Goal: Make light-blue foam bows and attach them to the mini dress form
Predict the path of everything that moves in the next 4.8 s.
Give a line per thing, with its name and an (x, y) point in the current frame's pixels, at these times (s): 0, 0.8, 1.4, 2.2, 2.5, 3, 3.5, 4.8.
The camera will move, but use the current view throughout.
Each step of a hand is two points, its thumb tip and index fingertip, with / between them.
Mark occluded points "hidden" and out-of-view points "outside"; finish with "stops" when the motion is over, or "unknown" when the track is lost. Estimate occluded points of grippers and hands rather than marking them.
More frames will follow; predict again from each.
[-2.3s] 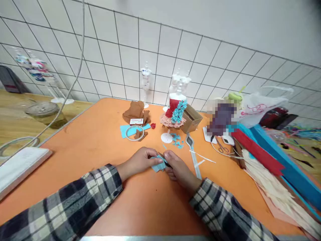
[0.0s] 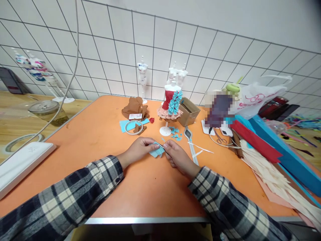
left hand: (161, 146)/(161, 151) (158, 143)/(162, 146) (159, 145)/(162, 147) (160, 148)/(161, 151) (161, 149)/(159, 153) (160, 149)/(159, 151) (160, 154)/(160, 153) (161, 152)/(159, 154)

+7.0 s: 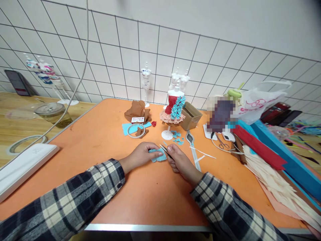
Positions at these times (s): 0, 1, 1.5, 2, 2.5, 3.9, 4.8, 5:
black-handled thread snips: (166, 151) (167, 144) (154, 142) (159, 144) stops
light-blue foam sheet: (159, 156) (156, 147) (146, 145) (148, 143) stops
left hand: (164, 154)/(162, 156) (152, 144)/(153, 145) (139, 125)/(137, 122) (153, 152)/(157, 152) (163, 180)/(167, 173) (165, 148)/(164, 160) (165, 148)/(169, 155) (167, 153)/(171, 161)
right hand: (167, 146)/(168, 153) (165, 147)/(167, 144) (152, 144)/(153, 139) (179, 140)/(178, 128) (205, 159)/(198, 156) (166, 152)/(164, 153) (207, 130)/(211, 124) (215, 143)/(214, 133)

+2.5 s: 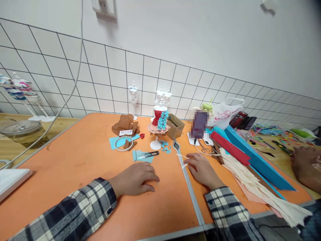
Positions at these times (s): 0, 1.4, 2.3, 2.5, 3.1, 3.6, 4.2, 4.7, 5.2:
short white tape strip: (185, 165) (185, 165) (185, 165) (185, 165) (184, 167) (155, 159) (154, 161) (154, 161) (151, 156)
left hand: (154, 191)/(158, 183) (154, 158)/(154, 170) (154, 158)/(159, 164) (156, 162)/(161, 171) (158, 166)/(162, 173) (155, 161)/(157, 162) (153, 162)/(154, 163) (156, 161)/(156, 164) (154, 159)/(156, 155)
right hand: (191, 165)/(185, 163) (155, 163)/(154, 163) (190, 138)/(193, 133) (197, 149)/(196, 140) (190, 163)/(189, 166) (160, 158)/(159, 159) (156, 161)/(156, 161) (159, 161)/(155, 162) (182, 159)/(180, 154)

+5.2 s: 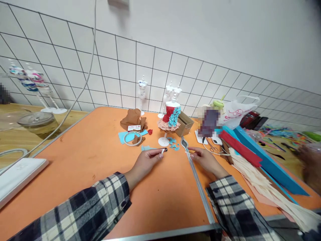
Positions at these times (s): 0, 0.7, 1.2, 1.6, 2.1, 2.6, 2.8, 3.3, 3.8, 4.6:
short white tape strip: (162, 152) (162, 152) (164, 153) (168, 160) (172, 155) (169, 155) (167, 154) (165, 155) (165, 155) (170, 156)
left hand: (164, 155)/(165, 150) (163, 155)/(166, 149) (163, 158)/(167, 151) (167, 161)/(171, 159) (168, 159)/(168, 161) (167, 159)/(169, 159) (164, 157)/(167, 160) (165, 158)/(165, 160) (164, 157)/(163, 160) (165, 161)/(166, 163)
right hand: (191, 156)/(188, 152) (188, 148)/(187, 149) (168, 156)/(164, 155) (168, 160)/(168, 162) (170, 155)/(171, 156) (169, 154)/(168, 155) (167, 155)/(167, 157) (166, 156)/(164, 158) (166, 157)/(164, 155) (169, 156)/(169, 157)

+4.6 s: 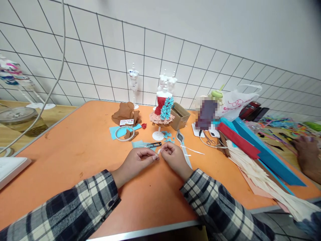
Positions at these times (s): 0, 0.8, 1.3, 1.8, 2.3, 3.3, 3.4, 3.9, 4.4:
short white tape strip: (160, 152) (180, 127) (182, 114) hidden hidden hidden hidden hidden hidden
left hand: (157, 157)/(158, 159) (159, 158)/(157, 160) (159, 157)/(157, 160) (159, 157)/(157, 160) (158, 156)/(155, 158) (159, 160)/(158, 161) (160, 160)/(157, 162) (158, 156)/(157, 149) (156, 156)/(158, 150)
right hand: (161, 151)/(161, 152) (183, 127)/(180, 128) (184, 113)/(181, 113) (187, 113)/(183, 113) (162, 156)/(155, 149) (161, 157)/(160, 158) (160, 157)/(160, 158) (162, 152)/(161, 154) (161, 154)/(160, 155)

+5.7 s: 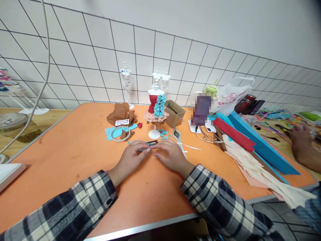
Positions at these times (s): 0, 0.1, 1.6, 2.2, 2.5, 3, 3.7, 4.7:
left hand: (151, 149)/(152, 151) (151, 150)/(153, 151) (152, 153)/(156, 143) (154, 150)/(157, 145) (153, 151)/(157, 142) (139, 147)/(140, 146) (143, 148)/(143, 149) (146, 163)/(150, 162)
right hand: (155, 153)/(152, 148) (154, 153)/(151, 150) (159, 144)/(158, 144) (164, 143)/(161, 142) (161, 144)/(158, 140) (152, 159)/(150, 153) (151, 165)/(154, 165) (151, 165)/(151, 165)

